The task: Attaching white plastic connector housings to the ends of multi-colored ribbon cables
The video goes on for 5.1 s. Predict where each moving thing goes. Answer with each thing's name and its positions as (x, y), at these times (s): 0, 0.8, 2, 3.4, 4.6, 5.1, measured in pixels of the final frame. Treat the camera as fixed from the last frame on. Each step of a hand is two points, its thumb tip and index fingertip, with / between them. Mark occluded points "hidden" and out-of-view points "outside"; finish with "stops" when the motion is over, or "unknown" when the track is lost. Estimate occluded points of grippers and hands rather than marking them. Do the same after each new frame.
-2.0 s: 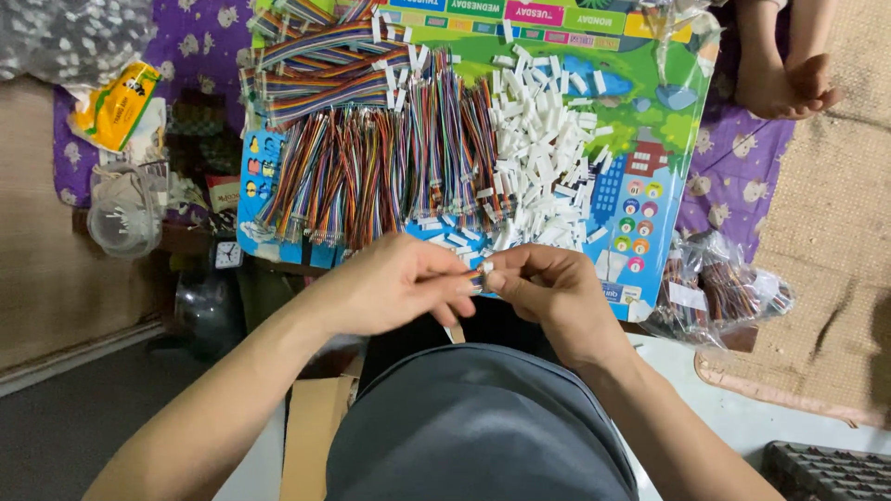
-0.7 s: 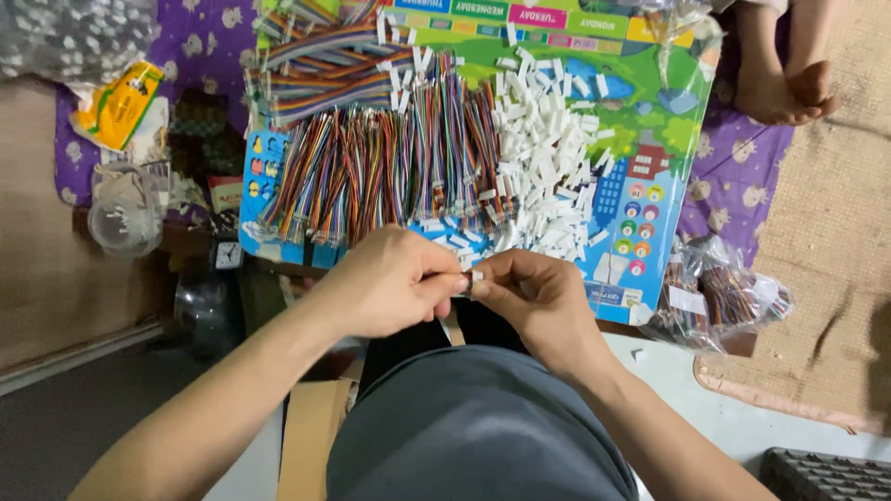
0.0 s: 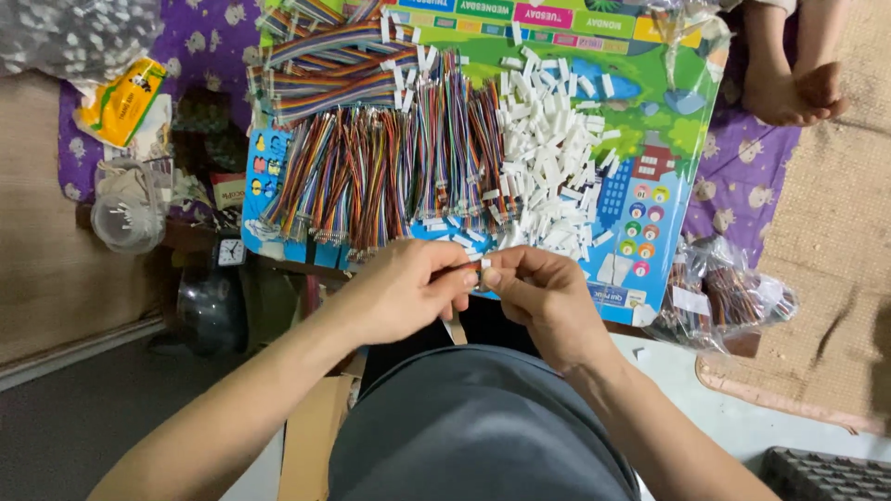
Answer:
rainbow ribbon cable: (452, 274) (447, 268) hidden (336, 85) stops
white connector housing: (484, 266) (489, 259) hidden (377, 49) stops
rainbow ribbon cable: hidden hidden hidden (479, 184) (473, 313) (472, 323)
left hand: (468, 276)/(471, 298) (463, 277)/(459, 287) (373, 97)/(371, 114) (501, 241)/(512, 238) (524, 267)/(510, 299) (532, 273)/(528, 293)
right hand: (482, 275)/(483, 271) (488, 268)/(486, 261) (473, 205)/(475, 206) (491, 264)/(492, 271) (532, 243)/(503, 234) (517, 254)/(507, 245)

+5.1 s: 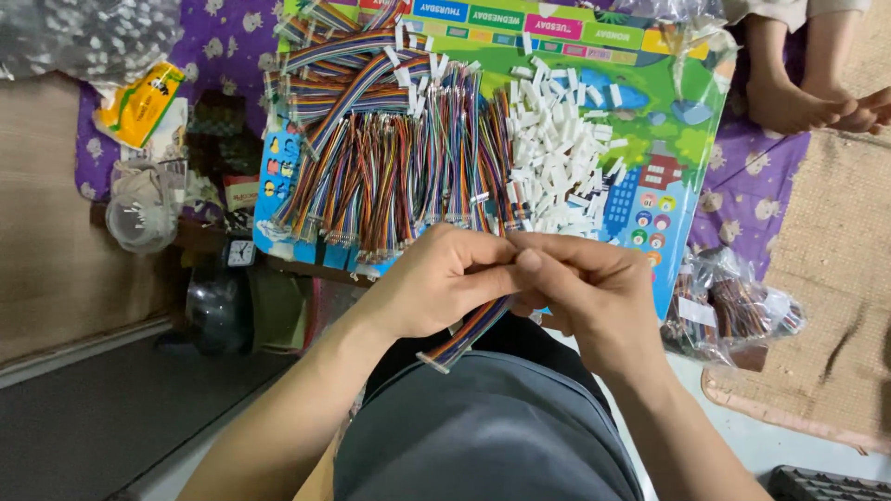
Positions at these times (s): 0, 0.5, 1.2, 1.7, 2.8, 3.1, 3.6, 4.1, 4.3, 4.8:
rainbow ribbon cable: (476, 323) (504, 256) (498, 258) (511, 292) (439, 314) (456, 306) (508, 293) stops
white connector housing: hidden hidden (537, 288) (526, 284) (523, 282) (523, 280) (521, 280) (524, 281) (517, 286) (525, 283)
left hand: (536, 274)/(532, 294) (521, 273)/(522, 295) (503, 264)/(503, 286) (520, 301)/(516, 321) (505, 305)/(504, 315) (500, 297)/(500, 308) (500, 300)/(497, 310) (505, 296)/(501, 308) (499, 299)/(499, 311) (507, 294)/(506, 302)
right hand: (522, 257)/(512, 248) (527, 251)/(517, 256) (538, 282)/(523, 222) (523, 288)/(514, 254) (536, 291)/(521, 273) (536, 290)/(521, 273) (531, 296)/(519, 279) (529, 295)/(524, 284) (522, 298)/(518, 286) (530, 291)/(523, 292)

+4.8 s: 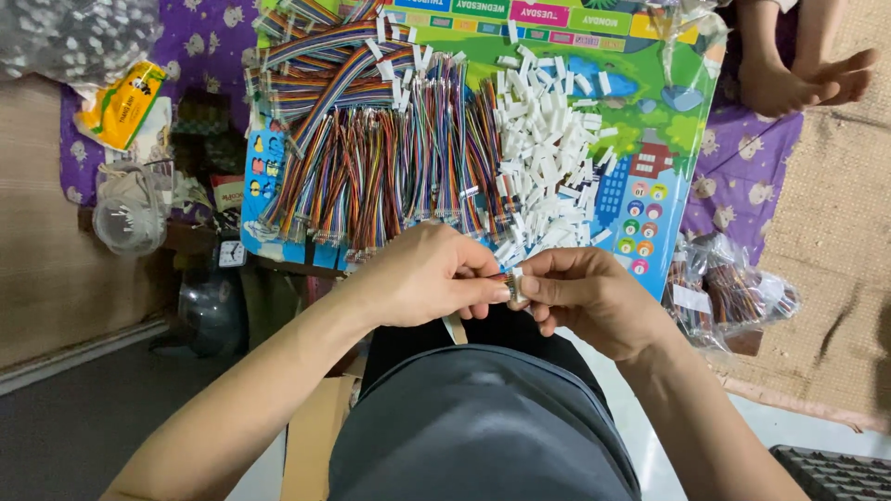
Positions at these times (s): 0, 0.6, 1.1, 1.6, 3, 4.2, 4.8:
rainbow ribbon cable: (498, 283) (491, 258) (497, 265) (496, 272) (475, 259) (468, 271) (473, 264)
white connector housing: (517, 278) (518, 255) (511, 259) (523, 255) (509, 258) (513, 251) (511, 248)
left hand: (497, 291)/(496, 299) (481, 270)/(487, 294) (485, 266)/(488, 280) (495, 260)/(494, 271) (486, 259)/(467, 283) (481, 281)/(468, 290) (483, 280)/(469, 291)
right hand: (522, 286)/(515, 287) (515, 269)/(514, 264) (506, 273)/(505, 271) (523, 262)/(519, 259) (505, 264)/(501, 263) (522, 260)/(514, 262) (515, 260)/(508, 259)

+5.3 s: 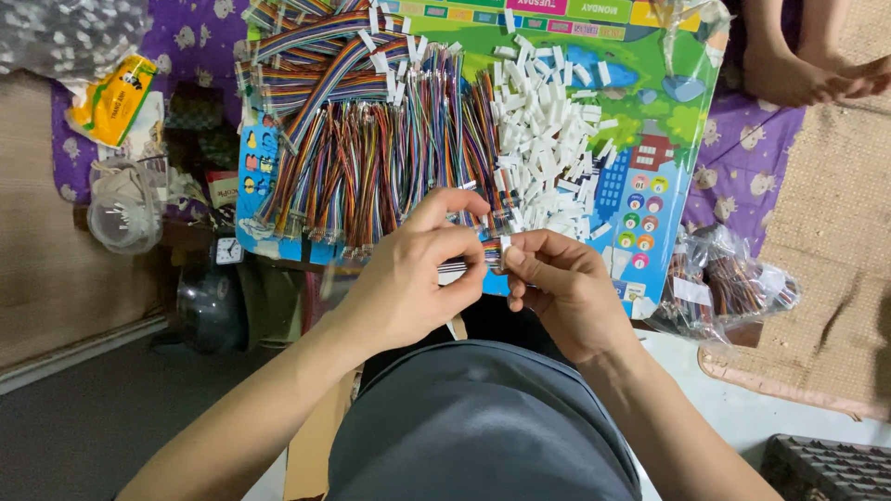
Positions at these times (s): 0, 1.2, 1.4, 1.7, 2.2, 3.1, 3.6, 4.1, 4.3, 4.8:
rainbow ribbon cable: (459, 262) (319, 38) (315, 37) (330, 78) stops
white connector housing: (505, 245) (367, 41) (371, 44) (377, 48) stops
rainbow ribbon cable: hidden hidden (491, 149) (498, 157) (496, 191) (484, 188) (476, 289) (476, 303) stops
left hand: (480, 267)/(469, 273) (371, 98)/(364, 95) (384, 100)/(380, 60) (460, 193)/(462, 190) (500, 209)/(516, 236) (506, 217)/(515, 231) (521, 242)/(512, 267) (525, 273)/(528, 276) (515, 272)/(506, 286) (506, 270)/(498, 284)
right hand: (510, 257)/(506, 256) (505, 216)/(508, 224) (489, 216)/(516, 215) (519, 208)/(528, 208) (514, 245)/(510, 261) (491, 281)/(502, 301) (531, 210)/(500, 232) (530, 209)/(533, 283) (536, 218)/(536, 255) (547, 215)/(545, 272)

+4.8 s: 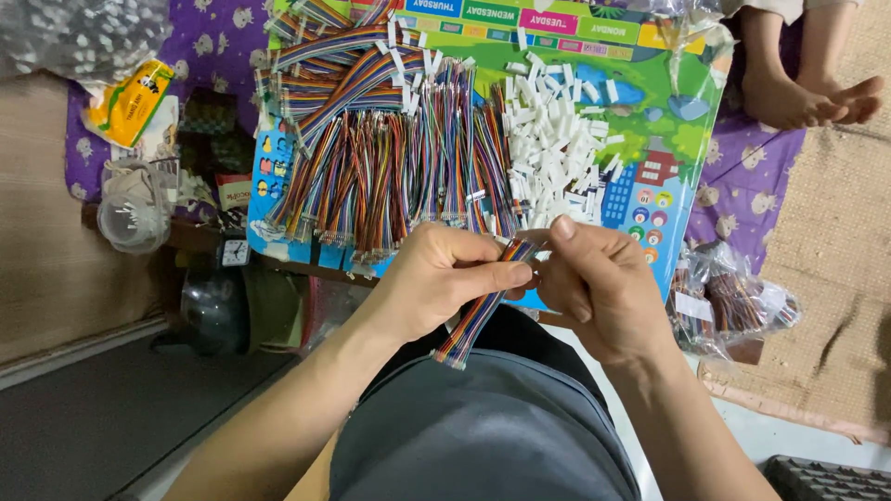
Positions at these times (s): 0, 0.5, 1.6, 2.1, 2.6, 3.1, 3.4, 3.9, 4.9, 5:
rainbow ribbon cable: (482, 303) (480, 311) (455, 303) (449, 325) (450, 320) (516, 298) (428, 317) (430, 318) (432, 312) (430, 310)
white connector housing: hidden hidden hidden (529, 268) (527, 277) (525, 285) (524, 290) (526, 293) (520, 285) (519, 285)
left hand: (515, 276)/(506, 290) (523, 279)/(515, 294) (508, 255)/(512, 278) (507, 299)/(516, 306) (515, 297)/(515, 310) (520, 302)/(520, 312) (501, 311)/(498, 320) (502, 319)/(502, 326) (495, 308)/(496, 316) (495, 306)/(496, 314)
right hand: (556, 223)/(553, 278) (540, 225)/(553, 274) (530, 247)/(522, 236) (531, 277)/(520, 263) (519, 289)/(515, 275) (521, 299)/(507, 285) (534, 290)/(520, 282) (538, 296)/(527, 283) (528, 288)/(519, 278) (527, 294)/(518, 281)

